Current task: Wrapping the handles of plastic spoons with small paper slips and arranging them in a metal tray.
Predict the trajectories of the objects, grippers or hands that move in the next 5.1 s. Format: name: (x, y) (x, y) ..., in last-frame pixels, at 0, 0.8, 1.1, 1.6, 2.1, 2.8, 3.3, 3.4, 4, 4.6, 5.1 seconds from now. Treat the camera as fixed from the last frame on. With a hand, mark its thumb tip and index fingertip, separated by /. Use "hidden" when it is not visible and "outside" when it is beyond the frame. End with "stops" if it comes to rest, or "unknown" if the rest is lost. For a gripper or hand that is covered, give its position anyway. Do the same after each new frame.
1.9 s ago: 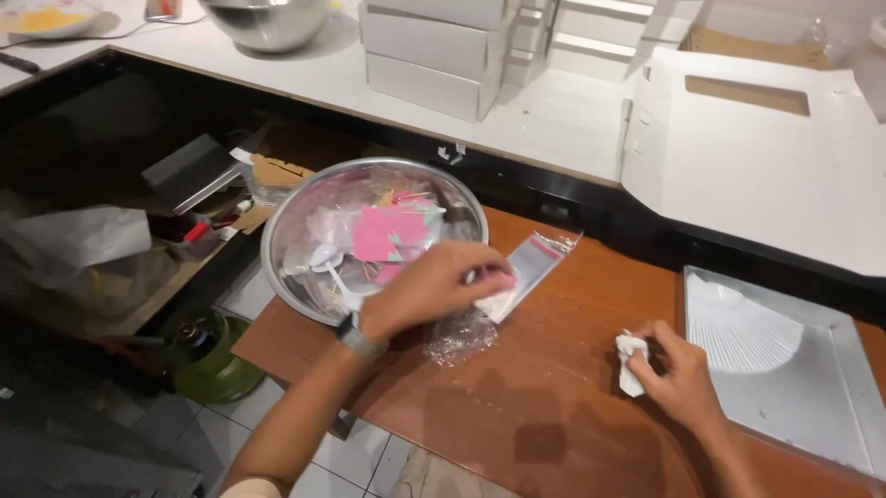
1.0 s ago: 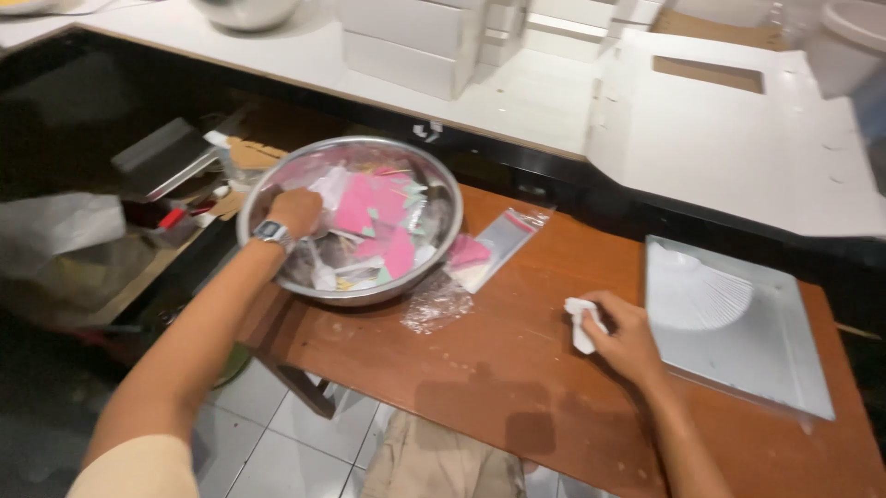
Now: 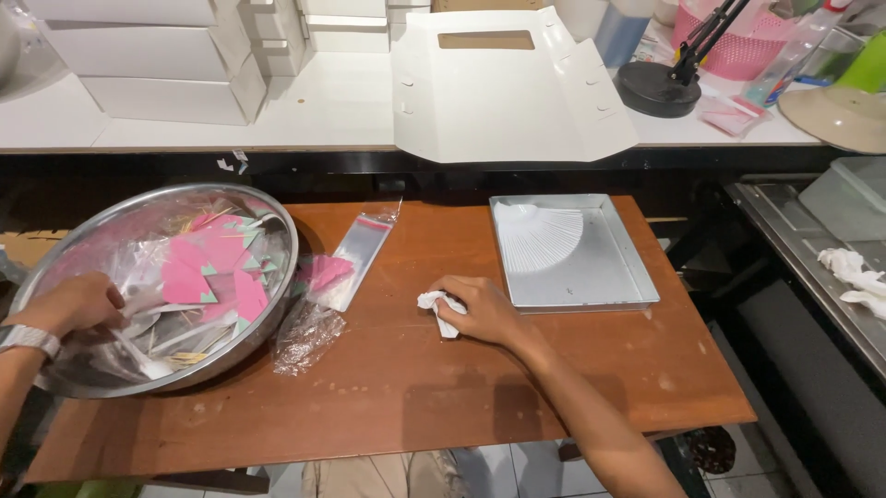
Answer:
crumpled white tissue: (443, 311) (447, 296) (426, 312) (439, 285) (408, 303) (436, 287) (412, 278) (396, 292) (402, 282) (451, 260) (419, 295)
white plastic spoon: (136, 307) (432, 261) (411, 287) (390, 297) (401, 299) (405, 297) (402, 293) (412, 289) (408, 289) (391, 275) (401, 277)
left hand: (127, 326)/(119, 312) (410, 325)/(417, 325) (379, 290)/(407, 270) (383, 288)/(397, 275) (399, 309)/(399, 313) (403, 307)/(402, 313) (401, 305)/(404, 291) (404, 313)/(408, 299) (399, 306)/(406, 297) (378, 283)/(395, 278) (402, 288)/(404, 272)
right hand: (439, 301)/(432, 297) (437, 269)/(419, 269) (410, 293)/(400, 308) (429, 283)/(442, 270) (414, 313)/(406, 313) (433, 274)/(436, 283) (421, 280)/(409, 279) (408, 292)/(398, 299) (409, 292)/(397, 293) (457, 255)/(452, 247) (418, 278)/(418, 270)

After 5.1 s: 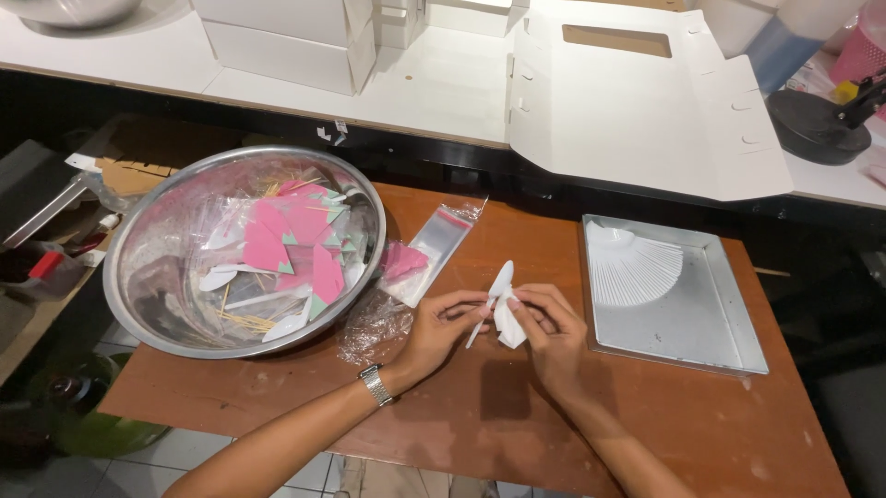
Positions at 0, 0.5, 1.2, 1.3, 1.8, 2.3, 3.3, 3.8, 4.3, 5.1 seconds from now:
crumpled white tissue: (508, 321) (500, 331) (478, 355) (475, 362) (513, 312) (471, 343) (509, 323) (474, 299) (479, 306) (496, 326)
white plastic spoon: (491, 297) (489, 305) (471, 291) (466, 289) (473, 301) (468, 305) (481, 316) (482, 313) (528, 292) (662, 235)
left hand: (492, 310)/(495, 292) (489, 318)/(489, 302) (472, 306)/(471, 297) (470, 299)/(468, 292) (482, 308)/(485, 300) (467, 296)/(482, 301) (486, 310)/(497, 317) (485, 320)/(486, 306) (495, 337)/(493, 318) (487, 329)/(501, 321)
right hand: (509, 302)/(511, 293) (491, 312)/(495, 308) (476, 334)/(480, 330) (473, 341)/(477, 340) (513, 306)/(508, 288) (478, 347)/(472, 345) (496, 315)/(492, 305) (484, 331)/(489, 319) (530, 298)/(521, 292) (677, 241)/(672, 237)

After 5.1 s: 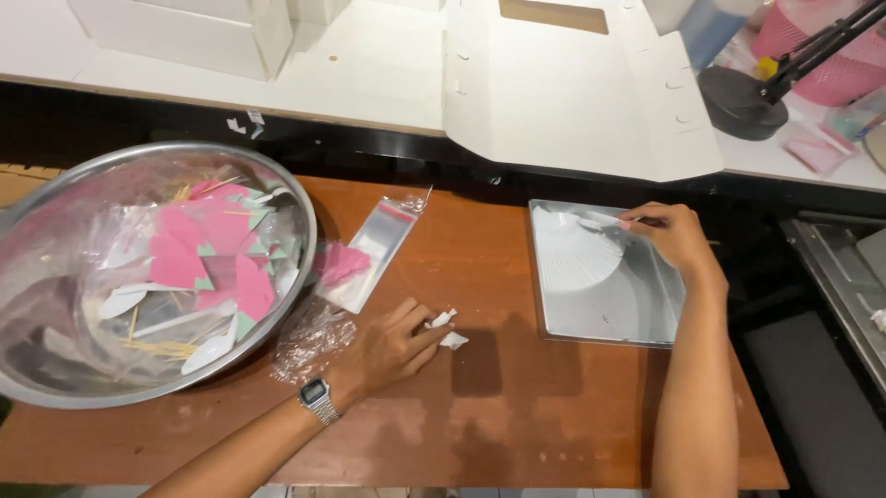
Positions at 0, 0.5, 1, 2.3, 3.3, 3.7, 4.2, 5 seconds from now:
crumpled white tissue: (446, 329) (445, 330) (444, 331) (445, 333) (444, 332) (444, 332) (444, 337) (462, 314)
white plastic spoon: (606, 220) (595, 209) (576, 213) (567, 210) hidden hidden hidden hidden
left hand: (437, 333)/(451, 324) (438, 335)/(450, 322) (437, 335)/(446, 323) (436, 337)/(449, 323) (435, 336)/(446, 325) (435, 334)/(446, 324) (442, 331)/(454, 314) (556, 236)/(539, 203)
right hand: (621, 226)/(616, 221) (609, 210)/(602, 204) (590, 215)/(580, 208) (581, 218)/(564, 207) (558, 236)/(558, 213) (556, 233)/(557, 209) stops

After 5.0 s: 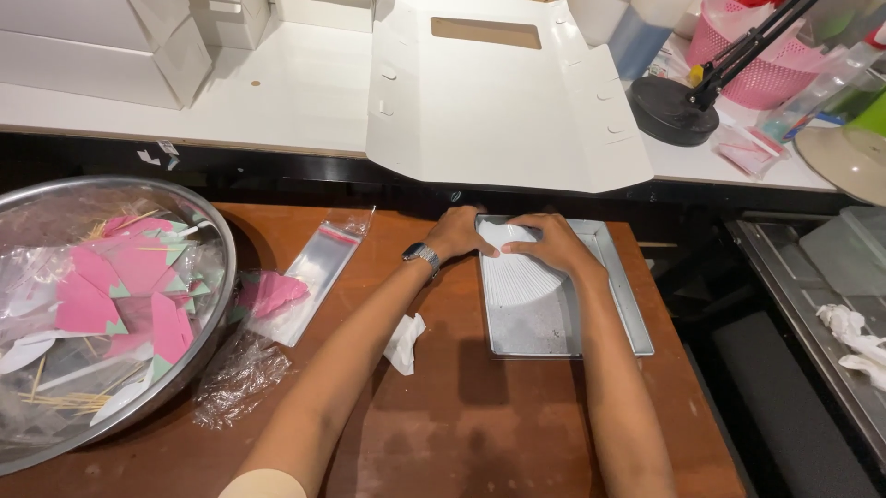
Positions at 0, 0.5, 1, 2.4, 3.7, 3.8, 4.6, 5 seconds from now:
crumpled white tissue: (404, 343) (404, 343) (404, 343) (404, 343) (396, 347) (390, 348) (372, 333) (378, 328)
left hand: (499, 255)/(484, 222) (493, 249)/(481, 216) (499, 245)/(481, 213) (488, 224)/(474, 206) (191, 365)/(187, 341) (109, 337)/(96, 302) (78, 313)/(79, 269) (138, 386)/(95, 398)
right hand: (504, 250)/(505, 225) (504, 248)/(506, 224) (506, 247)/(508, 225) (519, 211)/(513, 230) (402, 363)/(419, 341) (403, 376)/(410, 348) (379, 358)/(380, 352) (381, 356)/(384, 352)

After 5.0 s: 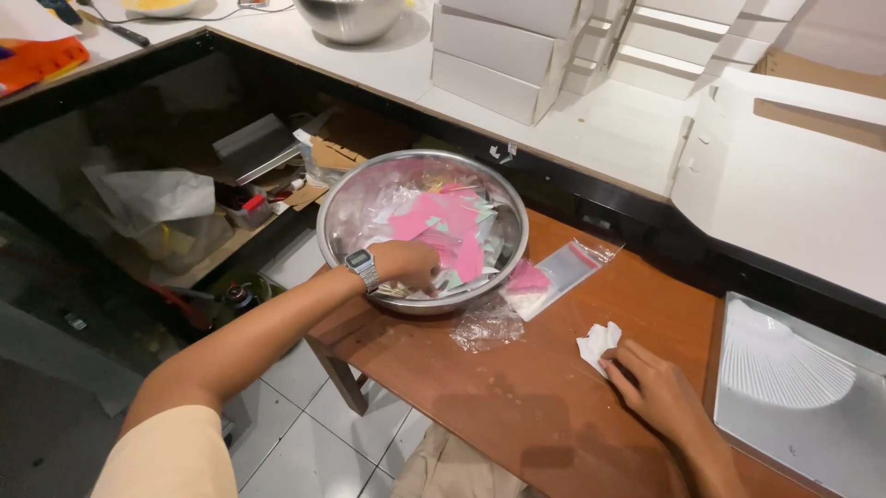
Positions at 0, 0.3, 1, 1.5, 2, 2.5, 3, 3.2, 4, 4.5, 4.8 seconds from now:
crumpled white tissue: (599, 346) (594, 344) (596, 351) (620, 348) (640, 341) (603, 346) (607, 341) (621, 360) (660, 339) (626, 335) (604, 335)
white plastic spoon: hidden hidden (620, 301) (586, 293) (614, 336) (616, 327) (610, 329) (612, 338) (610, 331) (599, 336) (603, 328)
left hand: (436, 297)/(414, 292) (409, 279)/(409, 275) (612, 310)/(608, 330) (582, 299)/(588, 301) (608, 343)/(621, 344) (593, 346)/(584, 353) (599, 339)/(605, 341) (599, 347)/(598, 350) (602, 337)/(607, 346) (598, 339)/(608, 338) (589, 341)/(598, 342)
right hand: (607, 367)/(607, 366) (587, 368)/(608, 358) (613, 344)/(635, 324) (629, 336)/(630, 328) (646, 331)/(639, 326) (608, 345)/(613, 322) (622, 342)/(616, 331) (625, 344)/(620, 340) (663, 330)/(661, 324) (637, 333)/(626, 320) (605, 342)/(593, 332)

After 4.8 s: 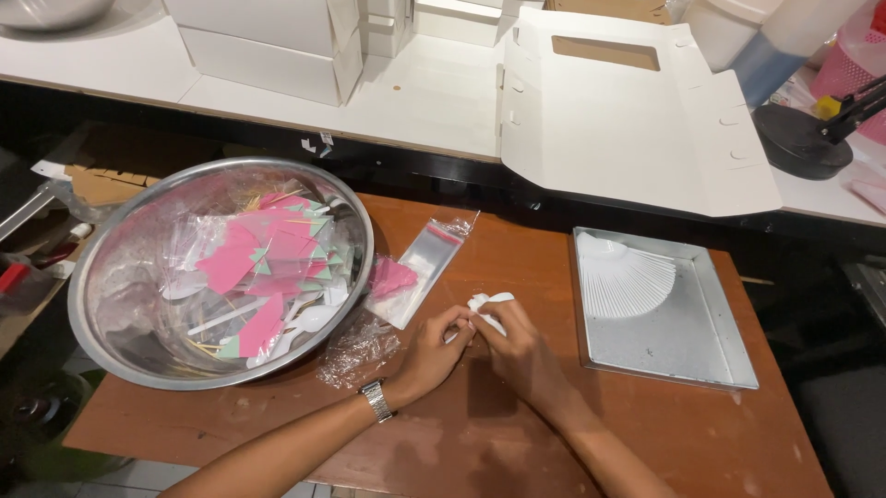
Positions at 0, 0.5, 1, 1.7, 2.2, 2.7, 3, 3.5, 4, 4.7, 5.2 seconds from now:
crumpled white tissue: (485, 310) (490, 299) (494, 303) (506, 311) (495, 320) (495, 328) (498, 327) (491, 341) (510, 302) (481, 321) (499, 321)
white plastic spoon: (480, 308) (478, 304) (480, 311) (481, 308) (466, 308) (469, 305) (475, 305) (465, 295) (456, 293) (466, 298) (453, 280)
left hand: (470, 327)/(479, 323) (469, 315)/(480, 312) (474, 318)/(484, 317) (484, 317)/(488, 305) (479, 316)/(481, 301) (467, 309)/(472, 305) (475, 313)/(478, 311) (463, 303)/(464, 298) (463, 295)/(459, 294) (468, 304)/(467, 297) (454, 286)/(452, 280)
right hand: (484, 326)/(470, 319) (511, 308)/(497, 304) (515, 312)/(499, 308) (493, 309)/(493, 297) (484, 317)/(478, 308) (484, 323)/(479, 321) (488, 320)/(486, 317) (477, 334)/(478, 335) (512, 306)/(507, 307) (480, 335)/(468, 331) (496, 322)/(492, 318)

